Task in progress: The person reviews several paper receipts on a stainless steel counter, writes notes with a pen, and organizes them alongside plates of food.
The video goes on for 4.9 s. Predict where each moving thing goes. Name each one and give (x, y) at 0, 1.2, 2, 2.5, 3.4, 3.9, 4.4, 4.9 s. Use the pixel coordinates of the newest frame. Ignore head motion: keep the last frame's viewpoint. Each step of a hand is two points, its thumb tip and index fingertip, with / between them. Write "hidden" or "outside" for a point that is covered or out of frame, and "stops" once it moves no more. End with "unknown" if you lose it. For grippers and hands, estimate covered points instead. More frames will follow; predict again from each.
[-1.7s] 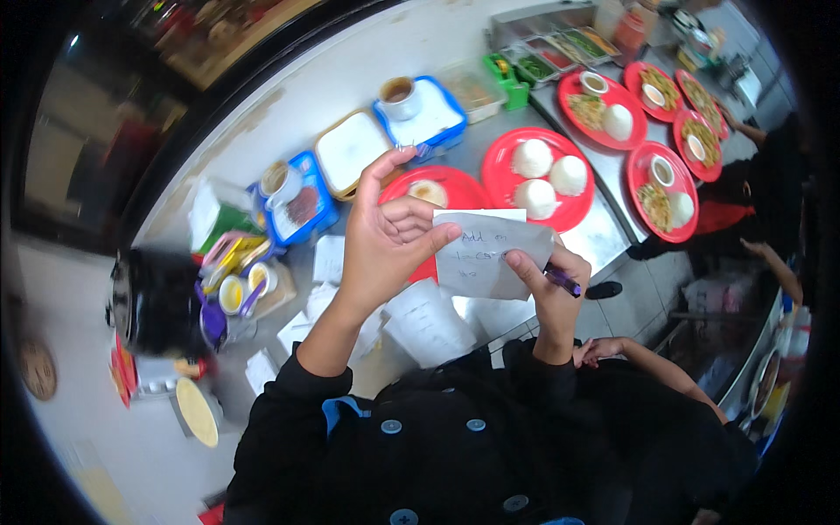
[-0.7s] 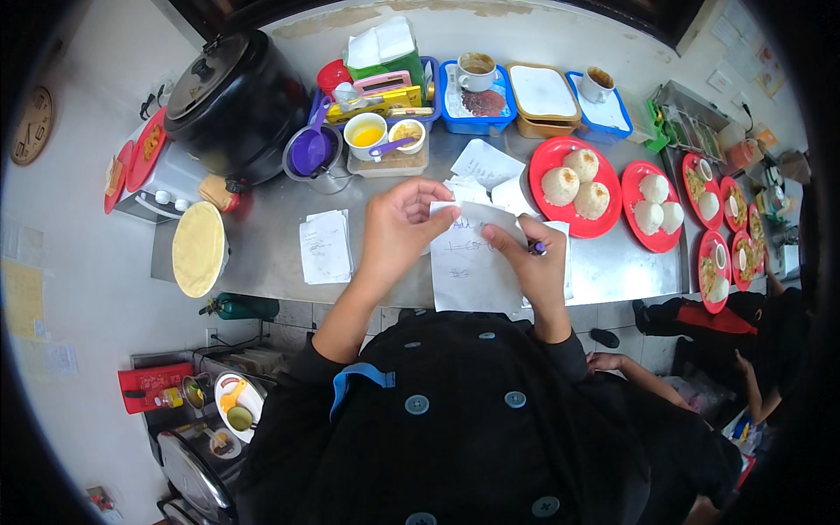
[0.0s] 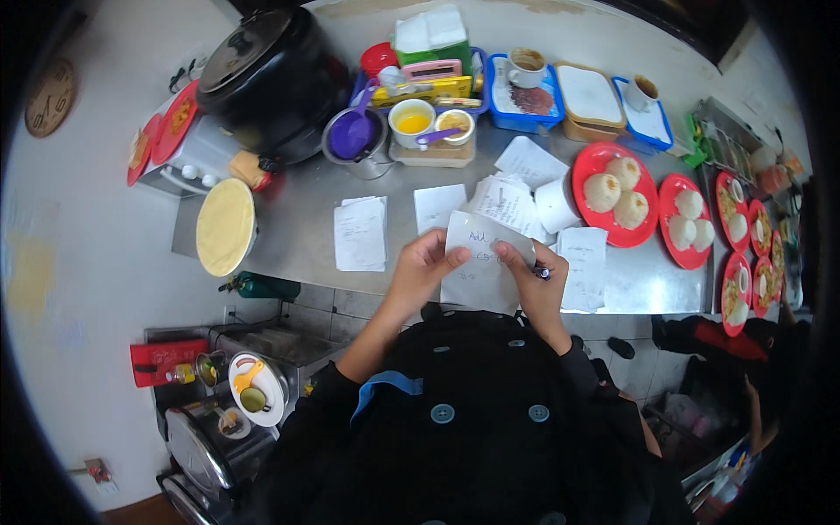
purple pen: (541, 272) (612, 265) (585, 221) (644, 224) (654, 302) (630, 307) (634, 298) (622, 293)
short handwritten order slips: (483, 260) (582, 266) (587, 274) (587, 274) (587, 274) (592, 272) stops
long curled printed receipt: (555, 206) (555, 206) (555, 206) (572, 225) (624, 287) (602, 294) (606, 292) (597, 291)
left hand: (460, 252)/(460, 242) (487, 226)/(476, 210) (531, 243)/(528, 203) (563, 246)/(557, 230) (544, 250)/(548, 238) (577, 246)/(574, 239) (547, 245)/(547, 237) (554, 256)/(556, 233)
right hand: (497, 255)/(503, 253) (598, 265)/(605, 259) (580, 228)/(578, 217) (614, 210)/(620, 191) (632, 295)/(636, 299) (612, 300)/(617, 304) (614, 295)/(621, 303) (609, 292)/(615, 294)

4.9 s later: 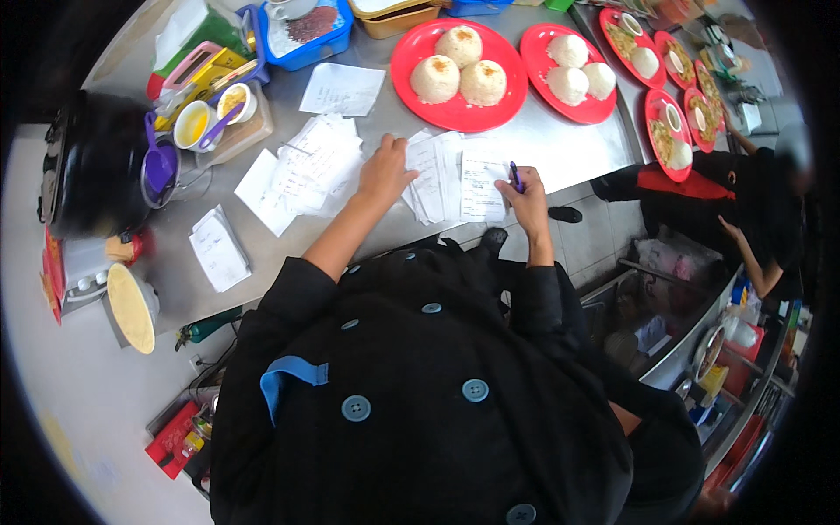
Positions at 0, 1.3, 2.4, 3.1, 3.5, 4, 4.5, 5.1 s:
purple pen: (516, 177) (530, 180) (529, 188) (534, 195) (528, 196) stops
short handwritten order slips: (450, 176) (460, 170) (447, 174) (468, 169) (476, 174) (464, 175) stops
long curled printed receipt: (484, 186) (489, 186) (496, 187) (505, 188) (503, 206) stops
left hand: (411, 172)/(402, 147) (449, 219)/(448, 167) (432, 176)/(419, 161) (458, 202)/(449, 157) (441, 202)/(453, 173) (410, 174)/(406, 142) (410, 173)/(409, 149) (449, 224)/(465, 178)
right hand: (499, 181)/(509, 181) (508, 183)/(512, 185) (508, 187)/(519, 196) (518, 191)/(523, 192) (519, 195)/(517, 191) stops

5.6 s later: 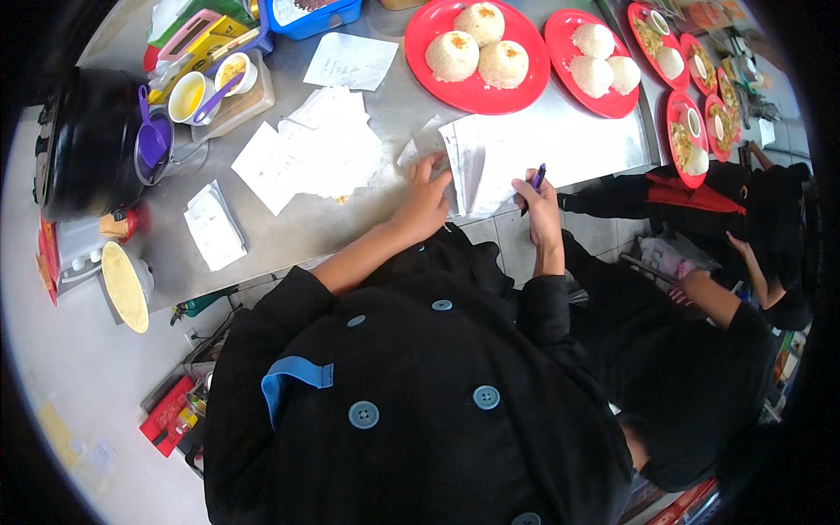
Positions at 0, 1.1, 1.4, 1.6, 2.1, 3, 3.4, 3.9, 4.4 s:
purple pen: (534, 186) (529, 171) (530, 173) (532, 173) (532, 172) (549, 197) (557, 200) (566, 202) (593, 197)
long curled printed receipt: (503, 175) (490, 170) (491, 170) (492, 171) (493, 170) (515, 177) (541, 182) (539, 177) (566, 177)
narrow handwritten slip: (423, 144) (418, 138) (401, 130) (398, 130) (390, 112) (389, 85) stops
left hand: (440, 197)/(456, 169) (399, 128)/(404, 111) (377, 103)/(383, 86) (377, 94)/(389, 85) (376, 106)/(373, 86) (355, 86)/(368, 69) (607, 261)/(617, 264) unknown
right hand: (516, 181)/(521, 180) (509, 168)/(516, 172) (509, 170)/(516, 175) (511, 167)/(518, 177) (511, 168)/(518, 179) (540, 182)/(544, 187) (557, 202)/(561, 207) (557, 181)/(564, 185) (587, 178)/(588, 179)

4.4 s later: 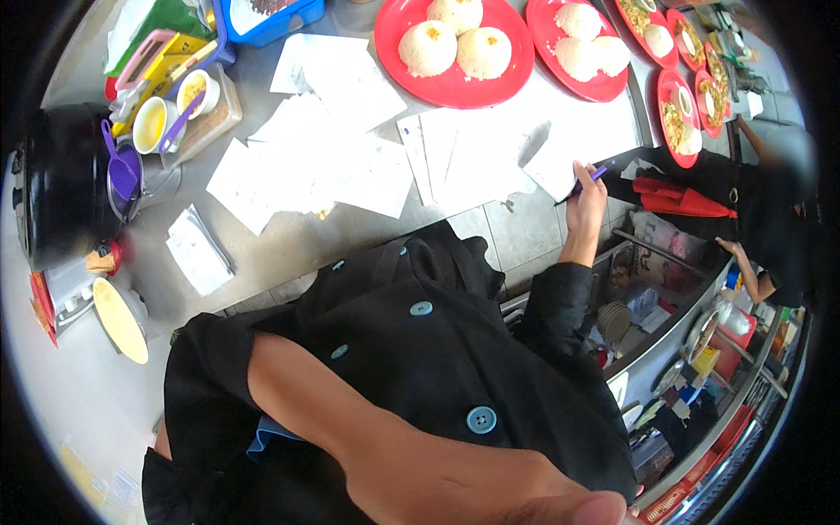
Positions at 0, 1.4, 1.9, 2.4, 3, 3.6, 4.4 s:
purple pen: (584, 182) (562, 140) (594, 152) (580, 135) (541, 155) (552, 145) (492, 126)
long curled printed receipt: (555, 163) (531, 136) (545, 145) (523, 143) (504, 150) (508, 130) (443, 117)
wide handwritten slip: (369, 175) (349, 169) (384, 149) (372, 169) stops
left hand: (646, 516)/outside (419, 194)/(416, 175) (432, 188)/(438, 166) (438, 520)/(582, 343) outside outside (302, 153)/(275, 155)
right hand: (577, 163)/(578, 164) (548, 129)/(548, 130) (579, 149)/(574, 140) (566, 145)/(559, 135) (527, 140)/(531, 150) (535, 129)/(540, 138) (472, 105)/(476, 112)

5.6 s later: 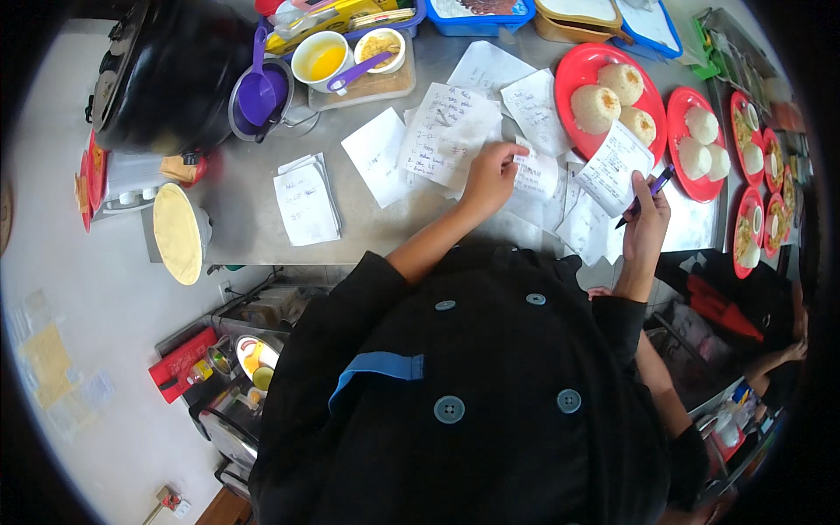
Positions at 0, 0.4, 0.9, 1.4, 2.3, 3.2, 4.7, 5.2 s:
purple pen: (647, 194) (649, 195) (650, 198) (648, 196) (735, 188) (701, 203) (729, 244) (736, 246)
long curled printed receipt: (614, 168) (613, 166) (611, 169) (606, 166) (672, 117) (622, 147) (671, 178) (680, 174)
short printed receipt: (533, 172) (561, 166) (561, 166) (561, 166) (561, 166) hidden hidden hidden
large handwritten order list: (449, 134) (449, 134) (455, 136) (460, 116) (563, 34) (562, 127) (605, 155) (610, 145)
left hand: (516, 169)/(523, 153) (524, 211)/(533, 187) (443, 133)/(422, 96) (434, 102)/(439, 102) outside (596, 126)/(579, 64) (589, 90)/(601, 83) (593, 106)/(602, 82)
right hand: (639, 174)/(640, 179) (635, 175)/(636, 176) (634, 177)/(633, 182) (632, 176)/(633, 177) (702, 144)/(708, 145) (659, 161)/(667, 153) (701, 200)/(704, 197) (712, 197)/(712, 194)

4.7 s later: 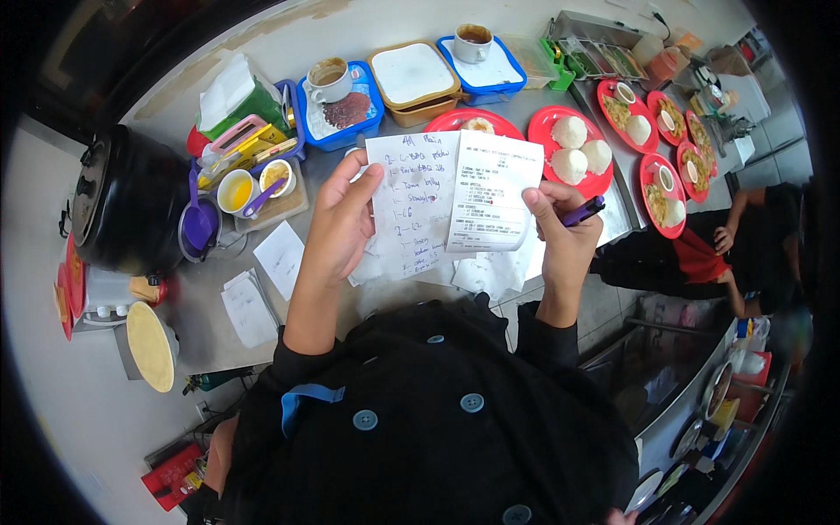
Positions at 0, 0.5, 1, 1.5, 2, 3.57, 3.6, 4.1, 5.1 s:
purple pen: (580, 213) (584, 210) (592, 233) (586, 235) (587, 232) (603, 232) (602, 232) (610, 231) (614, 236)
long curled printed receipt: (495, 193) (496, 185) (505, 197) (502, 200) (503, 200) (519, 197) (519, 197) (527, 194) (531, 194)
left hand: (376, 166)/(393, 155) (378, 176)/(392, 154) (374, 180)/(394, 164) (386, 186)/(405, 169) (387, 184)/(408, 167) (376, 175)/(395, 161) (375, 175)/(394, 160) (376, 167)/(392, 158) (371, 164)/(390, 151)
right hand: (529, 195)/(537, 190) (533, 186)/(538, 184) (539, 205)/(545, 202) (537, 210)/(543, 205) (538, 206)/(544, 203) (554, 204)/(559, 200) (555, 204)/(560, 200) (563, 200)/(567, 199) (568, 204)/(571, 200)

